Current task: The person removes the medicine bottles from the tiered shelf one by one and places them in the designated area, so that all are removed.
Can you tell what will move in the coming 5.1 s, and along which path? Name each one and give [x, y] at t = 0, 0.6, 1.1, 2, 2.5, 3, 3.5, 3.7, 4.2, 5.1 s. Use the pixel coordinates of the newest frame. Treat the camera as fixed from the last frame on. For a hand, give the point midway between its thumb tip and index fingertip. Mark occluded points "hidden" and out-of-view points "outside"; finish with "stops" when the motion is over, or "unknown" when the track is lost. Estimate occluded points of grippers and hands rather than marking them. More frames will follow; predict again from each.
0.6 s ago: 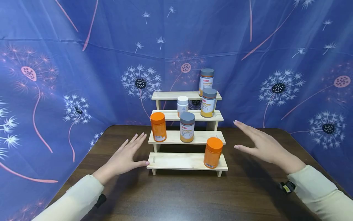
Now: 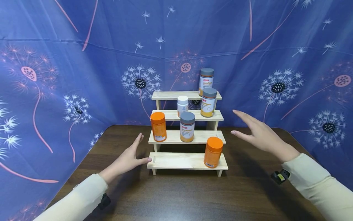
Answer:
left hand: [148, 147] [151, 151] [153, 155] [155, 161] stops
right hand: [236, 122] [233, 109] [229, 100] [221, 84] [218, 79] [216, 76] [213, 75] [213, 75] [211, 76] [218, 75]

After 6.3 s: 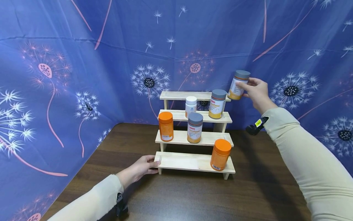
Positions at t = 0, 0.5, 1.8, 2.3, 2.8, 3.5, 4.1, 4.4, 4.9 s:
gray-lidded supplement bottle with white and yellow label: [239, 85] [245, 88] [262, 100] [268, 105] [271, 113] [274, 122] [274, 131] [275, 135] [276, 138]
right hand: [246, 78] [253, 81] [271, 93] [274, 99] [280, 108] [284, 118] [284, 128] [285, 132] [287, 135]

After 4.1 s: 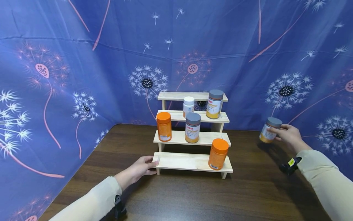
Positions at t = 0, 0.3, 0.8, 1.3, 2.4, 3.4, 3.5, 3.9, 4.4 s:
gray-lidded supplement bottle with white and yellow label: [270, 130] [271, 134] [272, 136] [271, 139] hidden [269, 141] stops
right hand: [280, 127] [281, 131] [283, 134] [283, 137] unknown

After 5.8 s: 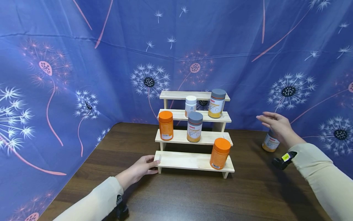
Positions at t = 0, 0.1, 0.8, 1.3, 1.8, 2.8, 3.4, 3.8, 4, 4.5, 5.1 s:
right hand: [265, 113] [265, 113] [259, 112] [256, 111] [252, 109] [239, 108] [233, 106] [231, 105] [228, 105] [225, 104] [221, 103]

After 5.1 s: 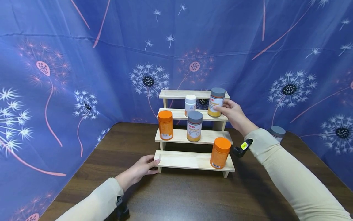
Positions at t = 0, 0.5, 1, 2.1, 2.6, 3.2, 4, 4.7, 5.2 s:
gray-lidded supplement bottle with white and yellow label: [216, 102] [216, 103] [216, 103] [227, 102] [235, 102] [244, 108] [247, 121] [250, 128] [252, 132]
right hand: [221, 102] [220, 102] [220, 102] [232, 98] [240, 99] [251, 105] [253, 119] [256, 127] [257, 133]

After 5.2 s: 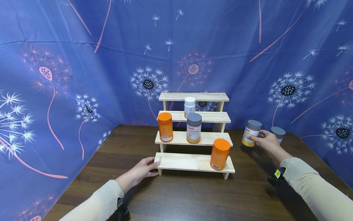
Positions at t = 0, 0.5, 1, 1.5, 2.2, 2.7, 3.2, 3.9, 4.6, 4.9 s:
gray-lidded supplement bottle with white and yellow label: [252, 133] [255, 135] [257, 137] stops
right hand: [256, 134] [259, 136] [262, 137] [261, 139] [264, 141] [265, 143] [261, 149] [257, 142] [255, 132] [251, 126]

